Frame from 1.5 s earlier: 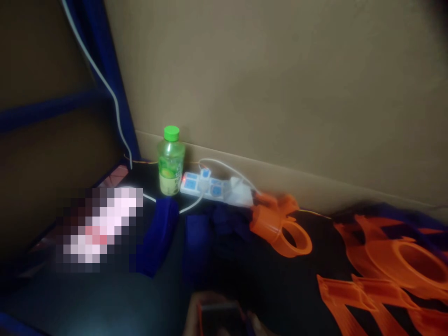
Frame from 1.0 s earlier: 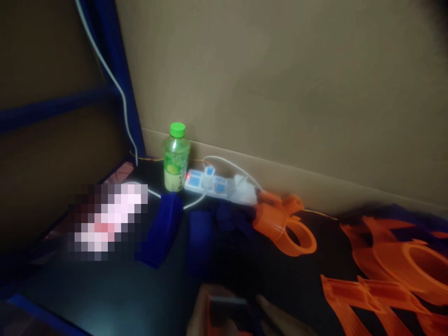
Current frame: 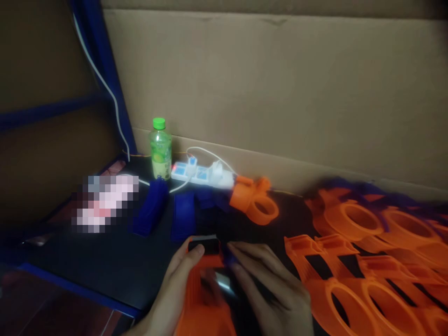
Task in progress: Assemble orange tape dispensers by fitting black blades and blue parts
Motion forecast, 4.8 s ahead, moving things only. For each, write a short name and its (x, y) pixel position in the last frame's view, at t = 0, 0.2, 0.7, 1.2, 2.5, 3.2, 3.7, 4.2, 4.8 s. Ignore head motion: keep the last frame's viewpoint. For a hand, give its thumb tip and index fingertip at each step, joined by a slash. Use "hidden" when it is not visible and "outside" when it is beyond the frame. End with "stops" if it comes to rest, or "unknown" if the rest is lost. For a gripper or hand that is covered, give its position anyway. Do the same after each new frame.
orange tape dispenser body: (205, 303) (206, 305) (203, 312) (197, 331) (197, 334) (196, 314) (203, 316) (209, 313) (212, 323)
small blue plastic cap: (227, 254) (222, 254) (222, 258) (222, 277) (194, 256) (175, 243) (176, 240) (176, 244) (178, 254)
long blue plastic cover: hidden hidden hidden hidden hidden (189, 200) (193, 236) (208, 247) (216, 270)
left hand: (201, 243)/(205, 238) (201, 247)/(204, 238) (201, 250)/(200, 238) (209, 265)/(209, 249) (195, 254)/(202, 245) (177, 241)/(190, 224) (179, 242)/(184, 216) (178, 246)/(178, 217) (187, 256)/(176, 216)
right hand: (238, 263)/(227, 244) (237, 269)/(223, 253) (242, 281)/(222, 259) (244, 294)/(226, 269) (215, 236)/(203, 224) (198, 195)/(203, 204) (200, 257)/(211, 260) (210, 269)/(218, 242) (210, 280)/(216, 263)

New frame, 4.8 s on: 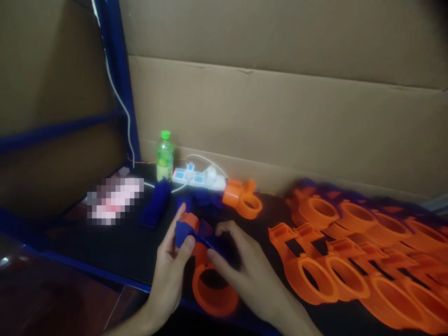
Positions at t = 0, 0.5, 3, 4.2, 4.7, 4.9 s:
orange tape dispenser body: (212, 277) (207, 290) (277, 207) (285, 211) stops
orange tape dispenser body: (249, 202) (249, 202) (249, 202) (235, 219) (194, 282) (196, 285)
small blue plastic cap: (184, 233) (189, 262) (274, 188) (279, 190) stops
long blue plastic cover: (214, 241) (224, 274) hidden hidden hidden hidden
left hand: (192, 231)/(181, 207) (203, 261)/(187, 217) (205, 243)/(202, 226) (197, 235)/(204, 222) (188, 226)/(195, 221) (193, 229)/(198, 223)
right hand: (210, 247)/(213, 237) (217, 244)/(219, 242) (274, 206)/(285, 208) (245, 245)/(248, 243) (222, 301)/(214, 281) (223, 270)/(212, 257)

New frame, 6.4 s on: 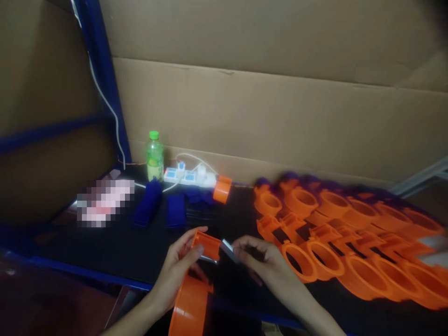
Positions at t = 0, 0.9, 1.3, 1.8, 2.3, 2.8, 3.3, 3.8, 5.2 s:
orange tape dispenser body: (192, 293) (198, 296) (199, 297) (200, 294) (193, 291) (199, 292) (202, 292) (201, 293) (196, 288)
serrated metal blade: (230, 250) (221, 246) (211, 242) (206, 236) (199, 230) (200, 230) (202, 231) (202, 231) (187, 227)
black blade plate: hidden hidden hidden hidden (218, 238) (226, 239) (204, 239) (201, 239) (188, 234)
left hand: (204, 242)/(205, 227) (208, 247)/(208, 231) (212, 253)/(210, 233) (206, 244)/(207, 233) (196, 237)/(200, 228) (199, 237)/(201, 230) (205, 241)/(203, 231) (205, 241)/(205, 230) (188, 232)/(191, 232)
right hand: (232, 246)/(232, 252) (226, 242)/(224, 246) (216, 240)/(217, 246) (211, 227)/(206, 234) (225, 240)/(218, 236) (235, 245)/(231, 235) (220, 247)/(210, 237) (215, 245)/(207, 236) (193, 192)/(191, 194)

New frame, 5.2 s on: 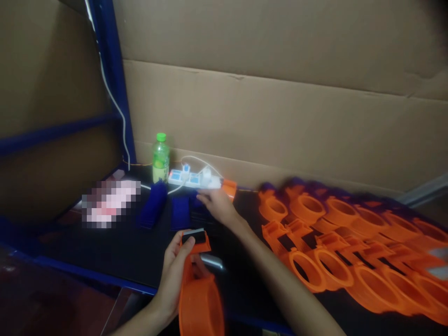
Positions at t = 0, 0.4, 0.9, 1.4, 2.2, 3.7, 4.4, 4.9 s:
orange tape dispenser body: (200, 294) (204, 295) (207, 297) (205, 297) (205, 299) (194, 306) (192, 288) (193, 285)
small blue plastic cap: (199, 199) (207, 221) (211, 235) (209, 233) (206, 238) (198, 248) (178, 232) (176, 234)
left hand: (194, 237)/(196, 236) (191, 233)/(194, 231) (194, 235)/(193, 234) (194, 236)/(193, 236) (195, 236)/(194, 236) (194, 239)/(196, 233) (186, 230)/(190, 225) (183, 231)/(188, 223)
right hand: (198, 195)/(196, 197) (213, 221)/(207, 216) (212, 240)/(209, 233) (221, 243)/(204, 220) (214, 246)/(206, 238) (209, 259)/(199, 244) (206, 211)/(200, 205) (186, 203)/(193, 203)

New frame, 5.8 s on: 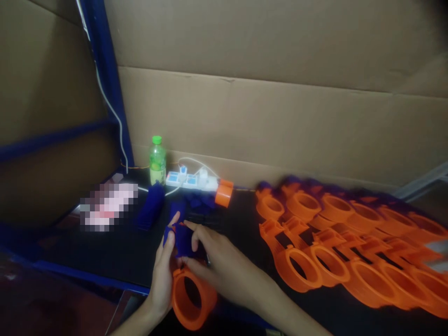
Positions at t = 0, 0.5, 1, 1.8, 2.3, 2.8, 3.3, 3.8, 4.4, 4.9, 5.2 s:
orange tape dispenser body: (193, 287) (193, 283) (192, 284) (203, 290) (202, 294) (195, 273) (272, 196) (272, 196) (273, 194) (276, 199) (276, 199)
small blue plastic cap: (169, 236) (167, 239) (168, 238) (178, 261) (186, 282) (172, 244) (269, 176) (270, 177) (272, 177) (277, 179) (277, 179)
long blue plastic cover: (184, 239) (195, 240) (197, 248) (215, 278) (218, 295) (196, 245) hidden hidden hidden hidden hidden
left hand: (169, 231)/(176, 216) (170, 233)/(172, 216) (171, 233)/(172, 216) (188, 259)/(178, 221) (194, 292)/(188, 229) (179, 238)/(165, 215) (189, 240)/(187, 221) (191, 242)/(190, 227) (191, 242)/(192, 228) stops
right hand: (189, 258)/(187, 238) (192, 245)/(192, 227) (191, 253)/(191, 234) (205, 245)/(203, 239) (212, 257)/(206, 251) (197, 298)/(197, 246) (270, 192)/(284, 186) (269, 190)/(286, 187) (266, 191)/(283, 182) (229, 201)/(229, 188) (226, 197)/(224, 185)

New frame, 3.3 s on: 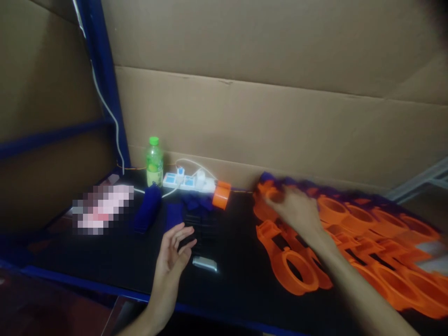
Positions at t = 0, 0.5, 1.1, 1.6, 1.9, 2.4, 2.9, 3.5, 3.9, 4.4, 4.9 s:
orange tape dispenser body: (221, 194) (221, 194) (221, 194) (222, 194) (221, 194) (227, 212) (192, 267) (182, 276) (200, 274) (185, 279) (192, 306)
serrated metal blade: hidden hidden hidden hidden hidden hidden hidden hidden (219, 262) (231, 268) (229, 257)
left hand: (186, 243)/(184, 223) (188, 245)/(188, 229) (188, 244)/(189, 230) (187, 244)/(189, 231) (188, 244)/(190, 232) (186, 243)/(190, 225) (181, 238)/(179, 223) (175, 235)/(187, 221) (177, 238)/(192, 227) (179, 239)/(191, 240) (195, 248)/(209, 247)
right hand: (268, 194)/(281, 188) (266, 191)/(283, 189) (263, 192)/(280, 184) (226, 203)/(227, 190) (223, 199)/(221, 186) (232, 227)/(220, 212) (217, 276)/(202, 262) (216, 265)/(211, 269) (232, 269)/(220, 268) (245, 272)/(235, 272) (238, 256)/(239, 269)

